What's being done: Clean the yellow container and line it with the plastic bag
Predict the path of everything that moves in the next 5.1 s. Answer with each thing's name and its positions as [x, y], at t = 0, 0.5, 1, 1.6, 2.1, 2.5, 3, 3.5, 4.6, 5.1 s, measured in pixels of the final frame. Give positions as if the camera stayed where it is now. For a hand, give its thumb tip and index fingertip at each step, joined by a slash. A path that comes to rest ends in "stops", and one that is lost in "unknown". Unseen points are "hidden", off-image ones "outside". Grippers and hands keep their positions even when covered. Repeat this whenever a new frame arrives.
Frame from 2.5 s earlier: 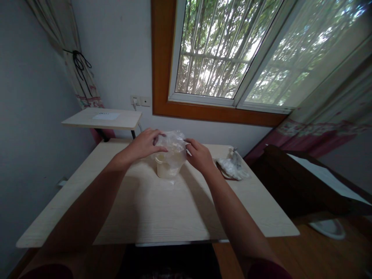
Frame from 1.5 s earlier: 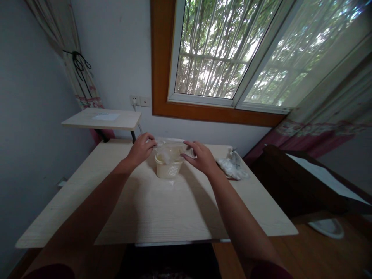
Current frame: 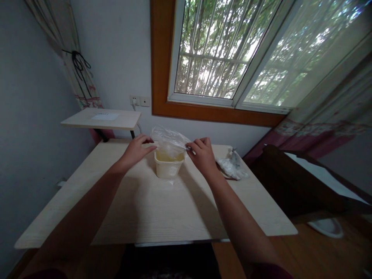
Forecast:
clear plastic bag: [170, 142] [168, 145] [167, 144] [168, 146] [167, 149] [167, 153] [169, 156] [169, 155] [169, 152] [166, 146]
left hand: [156, 147]/[153, 143] [167, 154]/[168, 157] [162, 155]/[163, 161] [153, 154]/[157, 140] [149, 153]/[151, 154] [147, 159]/[150, 161] [146, 165]/[151, 168] [150, 162]/[153, 160] [155, 144]/[151, 143] [154, 142]/[151, 140]
right hand: [187, 148]/[185, 147] [187, 148]/[184, 146] [187, 148]/[184, 145] [183, 152]/[180, 150] [187, 156]/[183, 154] [190, 161]/[183, 159] [192, 163]/[187, 163] [192, 163]/[187, 163] [178, 167]/[183, 154] [178, 154]/[178, 152]

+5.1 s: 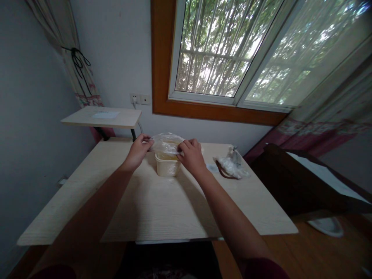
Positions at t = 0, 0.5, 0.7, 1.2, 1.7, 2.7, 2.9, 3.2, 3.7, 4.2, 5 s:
pale yellow plastic container: [169, 163] [169, 163] [169, 163] [169, 163] [169, 163] [172, 168] [173, 168] [172, 169] [172, 169] [172, 170] [170, 167]
clear plastic bag: [166, 144] [166, 146] [166, 147] [168, 154] [170, 153] stops
left hand: [154, 141]/[151, 139] [151, 141]/[148, 141] [152, 142]/[149, 143] [154, 153]/[149, 154] [152, 153]/[152, 146] [155, 155]/[156, 147] [157, 150]/[157, 149] [157, 149]/[155, 150] [155, 155]/[152, 153] [153, 152]/[155, 150] [155, 169]/[159, 157]
right hand: [178, 153]/[178, 150] [182, 152]/[181, 153] [182, 153]/[181, 153] [189, 163]/[187, 165] [191, 164]/[187, 162] [190, 161]/[187, 155] [190, 160]/[187, 153] [187, 160]/[185, 149] [183, 160]/[182, 163] [185, 159]/[183, 157] [185, 169]/[183, 163]

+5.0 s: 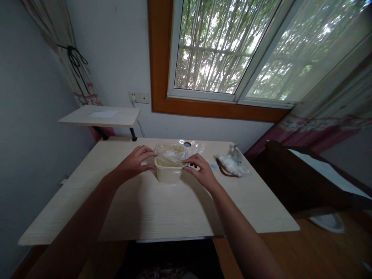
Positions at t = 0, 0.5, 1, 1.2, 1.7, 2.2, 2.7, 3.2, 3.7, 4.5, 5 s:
pale yellow plastic container: [170, 167] [169, 166] [169, 166] [168, 165] [169, 164] [170, 164] [170, 165] [170, 163] [168, 156] [170, 164] [172, 164]
clear plastic bag: [171, 154] [170, 153] [169, 154] [168, 155] [169, 156] [170, 157] [170, 157] [170, 157] [168, 156] [169, 163] [171, 163]
left hand: [155, 168]/[158, 156] [152, 156]/[155, 153] [150, 157]/[153, 156] [148, 162]/[151, 162] [150, 170]/[153, 170] [152, 170]/[154, 169] [149, 153]/[148, 155] [159, 150]/[155, 149] [158, 154]/[153, 150] [162, 162]/[156, 156] [162, 164]/[158, 159]
right hand: [185, 168]/[183, 162] [182, 168]/[181, 163] [180, 168]/[182, 164] [180, 168]/[182, 164] [183, 167]/[180, 164] [188, 170]/[185, 169] [191, 168]/[189, 170] [181, 159]/[182, 149] [181, 163]/[180, 151] [171, 165]/[167, 159] [165, 162]/[168, 162]

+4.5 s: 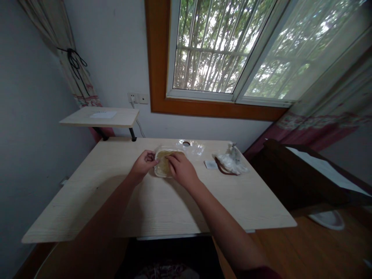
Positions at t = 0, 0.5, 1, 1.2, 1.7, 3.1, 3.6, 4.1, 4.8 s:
pale yellow plastic container: [168, 163] [170, 163] [170, 163] [170, 163] [165, 163] [158, 165] stops
clear plastic bag: [167, 161] [169, 162] [170, 161] [170, 161] [165, 163] [158, 164] stops
left hand: [160, 161]/[155, 155] [160, 163]/[156, 158] [160, 155]/[154, 155] [160, 155]/[155, 156] [155, 153]/[150, 155] [166, 161]/[165, 161] [167, 169]/[167, 167] [168, 172]/[164, 176] [166, 161]/[166, 162]
right hand: [169, 163]/[165, 158] [164, 161]/[167, 161] [164, 166]/[162, 167] [159, 175]/[166, 178] [185, 167]/[174, 164] [174, 176]/[170, 175] stops

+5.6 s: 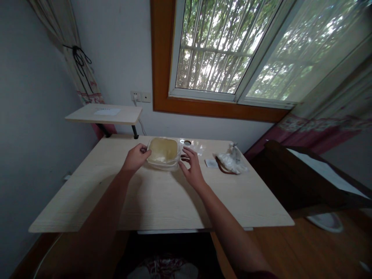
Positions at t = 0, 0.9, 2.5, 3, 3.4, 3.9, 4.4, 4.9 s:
pale yellow plastic container: [163, 154] [163, 155] [166, 158] [162, 162] [162, 162] [165, 161] [168, 159] [178, 168]
clear plastic bag: [163, 153] [163, 153] [166, 158] [162, 161] [162, 161] [165, 160] [168, 159] [178, 168]
left hand: [151, 151]/[148, 151] [153, 151]/[148, 152] [170, 161]/[173, 161] unknown
right hand: [182, 162]/[182, 151] [175, 169]/[175, 169] [174, 172]/[173, 174] [173, 175]/[172, 177] [173, 174]/[171, 179] [174, 174]/[172, 177] [174, 177]/[170, 172] [174, 160]/[172, 159]

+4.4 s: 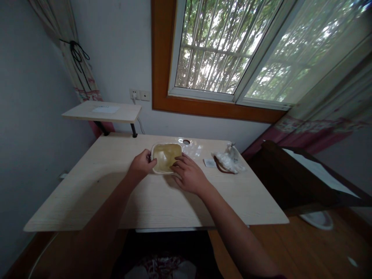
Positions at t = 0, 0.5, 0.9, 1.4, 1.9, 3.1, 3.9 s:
pale yellow plastic container: [167, 158] [177, 167] [181, 168] [179, 166] [179, 165] [175, 163] [166, 161]
clear plastic bag: [167, 158] [177, 167] [181, 168] [179, 165] [178, 164] [175, 162] [166, 160]
left hand: [156, 160]/[151, 160] [166, 172]/[165, 169] [168, 171]/[168, 169] [167, 166]/[164, 166] [166, 162]/[161, 167] [163, 159]/[158, 164] [155, 154]/[150, 157]
right hand: [173, 176]/[169, 171] [173, 159]/[171, 158] [173, 159]/[170, 157] [171, 168]/[172, 167] [164, 172]/[164, 172] [163, 173]/[168, 177] [181, 169]/[178, 167]

